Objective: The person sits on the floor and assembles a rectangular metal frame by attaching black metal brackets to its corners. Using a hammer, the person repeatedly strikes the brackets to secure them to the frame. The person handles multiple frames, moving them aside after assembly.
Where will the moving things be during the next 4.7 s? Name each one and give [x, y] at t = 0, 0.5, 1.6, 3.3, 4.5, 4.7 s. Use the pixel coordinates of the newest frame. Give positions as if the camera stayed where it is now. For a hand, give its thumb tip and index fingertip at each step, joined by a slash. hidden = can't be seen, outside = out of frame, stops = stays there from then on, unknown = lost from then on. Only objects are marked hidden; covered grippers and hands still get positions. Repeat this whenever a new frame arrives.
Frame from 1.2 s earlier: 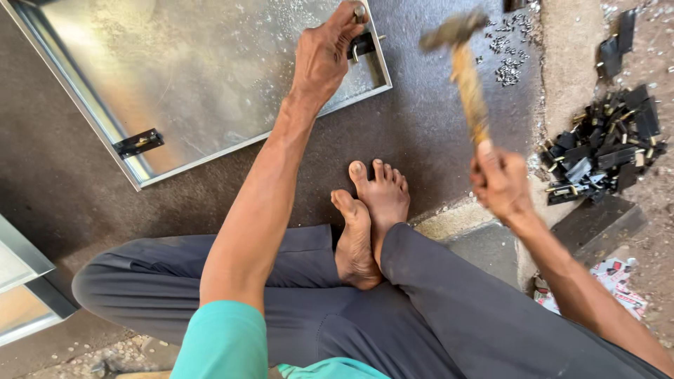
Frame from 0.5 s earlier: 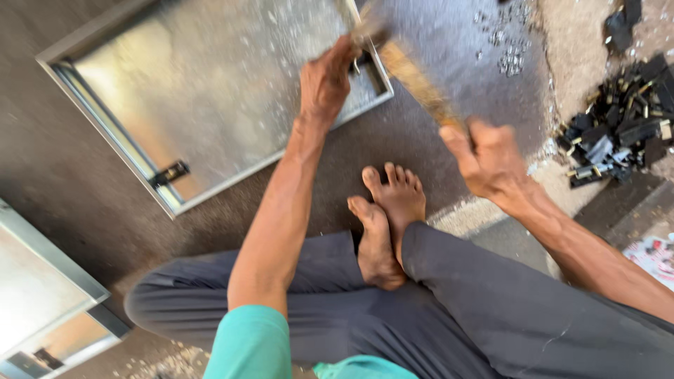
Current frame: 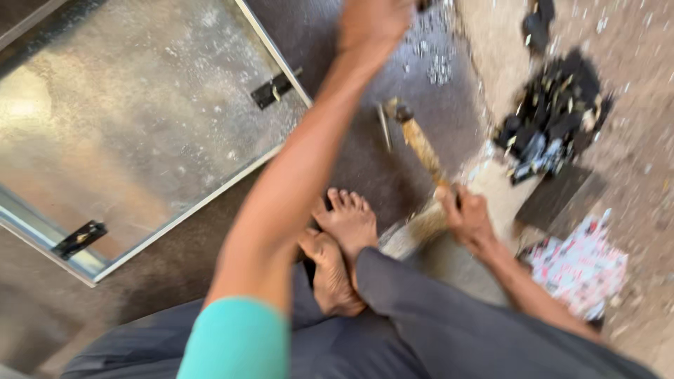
wooden-handled hammer: [420, 147] [433, 140] [524, 70] [410, 122] [333, 111] [351, 108]
rectangular metal frame with black brackets: [132, 121] [132, 121] [132, 121] [58, 178] [132, 148] [138, 151]
short thick steel cylinder: [423, 4] hidden [289, 60] hidden hidden [353, 114]
left hand: outside/[396, 2] [308, 9]/[311, 18] [273, 67]/[275, 42] [237, 113]/[210, 115] [278, 138]/[266, 136] [278, 140]/[266, 138]
right hand: [442, 193]/[452, 201] [451, 185]/[465, 199] [440, 150]/[425, 147] [298, 94]/[298, 61] [371, 157]/[385, 172] [379, 159]/[391, 178]

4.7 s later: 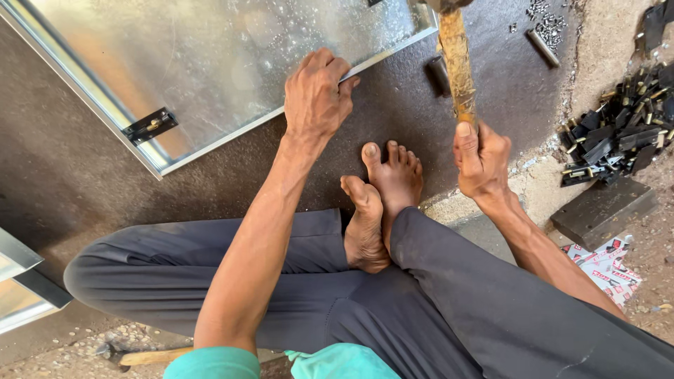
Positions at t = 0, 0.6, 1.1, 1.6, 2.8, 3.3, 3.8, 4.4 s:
wooden-handled hammer: [456, 63] [460, 61] [646, 69] [505, 75] [488, 54] stops
rectangular metal frame with black brackets: [205, 47] [203, 46] [199, 33] [190, 23] [55, 51] outside outside outside
left hand: [354, 80]/[344, 74] [357, 29]/[340, 23] outside outside [100, 165]/[105, 164] outside [57, 116]/outside [29, 154]/[7, 132]
right hand: [462, 126]/[459, 151] [471, 129]/[466, 150] [532, 134]/[500, 128] [454, 140]/[456, 123] [239, 158]/[212, 143] [137, 101]/[128, 88] unknown

